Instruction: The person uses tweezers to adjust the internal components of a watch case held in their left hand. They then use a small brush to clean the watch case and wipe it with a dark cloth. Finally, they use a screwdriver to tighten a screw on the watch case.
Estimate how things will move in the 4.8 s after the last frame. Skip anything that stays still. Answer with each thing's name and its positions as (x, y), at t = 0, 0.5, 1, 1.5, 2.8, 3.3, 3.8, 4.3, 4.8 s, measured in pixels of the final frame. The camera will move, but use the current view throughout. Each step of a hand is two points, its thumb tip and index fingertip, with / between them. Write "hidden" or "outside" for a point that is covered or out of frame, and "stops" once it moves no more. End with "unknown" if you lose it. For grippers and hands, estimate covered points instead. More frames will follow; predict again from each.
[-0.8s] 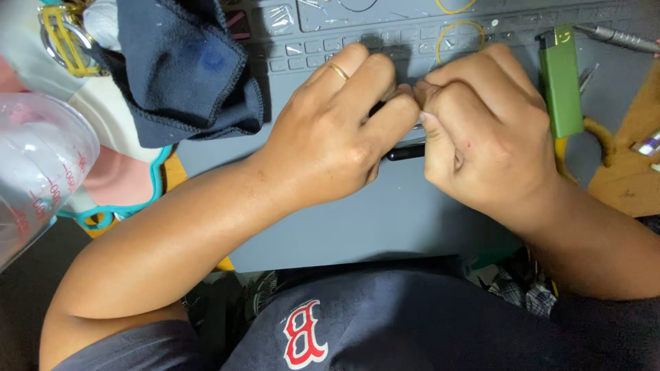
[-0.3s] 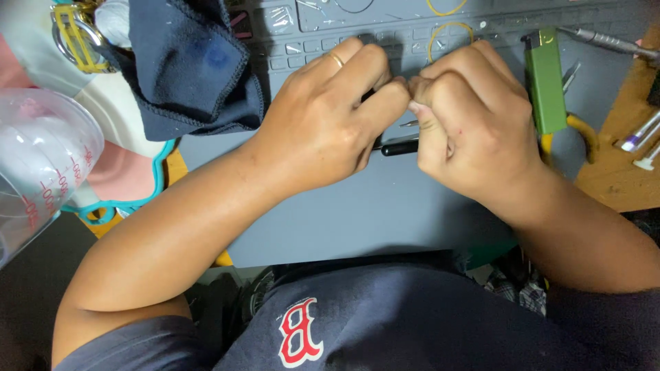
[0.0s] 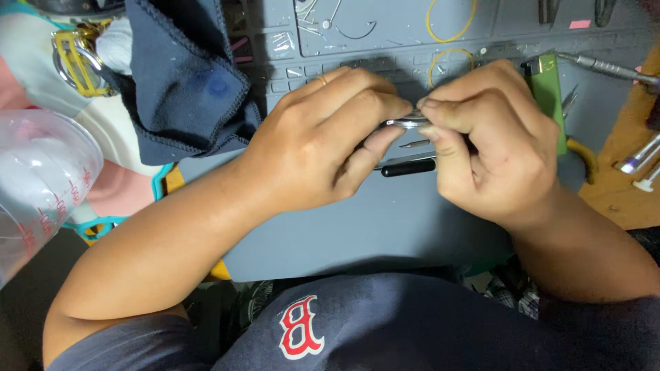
round silver watch case: (406, 122) (421, 137) (417, 129) (414, 143) (425, 125) (435, 134) (419, 125) (418, 123) (424, 120)
left hand: (399, 125)/(402, 113) (399, 129)/(408, 129) (395, 132)/(405, 117) (396, 146)/(399, 140) (408, 122)/(416, 107) (416, 138)/(431, 120) (401, 115)/(422, 90) (402, 108)/(429, 94) (391, 105)/(423, 94)
right hand: (436, 119)/(431, 111) (434, 137)/(432, 118) (429, 120)/(425, 113) (425, 131)/(422, 128) (442, 131)/(443, 107) (443, 143)/(441, 110) (420, 135)/(428, 102) (431, 132)/(438, 106) (440, 130)/(441, 106)

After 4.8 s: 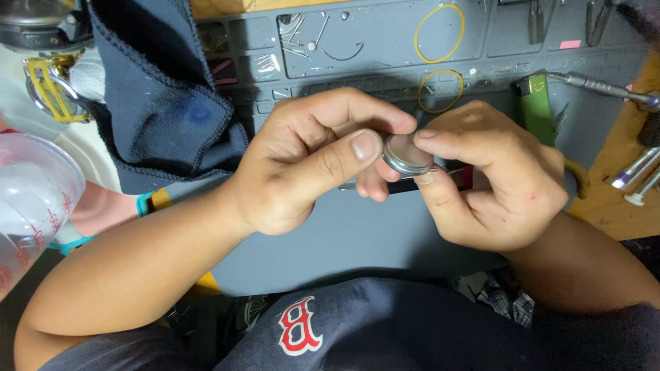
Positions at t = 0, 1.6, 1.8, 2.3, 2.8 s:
round silver watch case: (408, 154) (347, 206) (353, 199) (353, 187) (371, 186)
yellow rubber band: (438, 33) (438, 33) (436, 41) (461, 52) (396, 135)
left hand: (373, 144)/(407, 128) (362, 216)/(366, 195) (360, 207)/(373, 188) (354, 196)/(363, 179) (372, 192)/(384, 134)
right hand: (425, 161)/(426, 138) (451, 50)/(454, 41) (444, 54)/(457, 41) (477, 99)/(488, 105) (416, 178)/(419, 186)

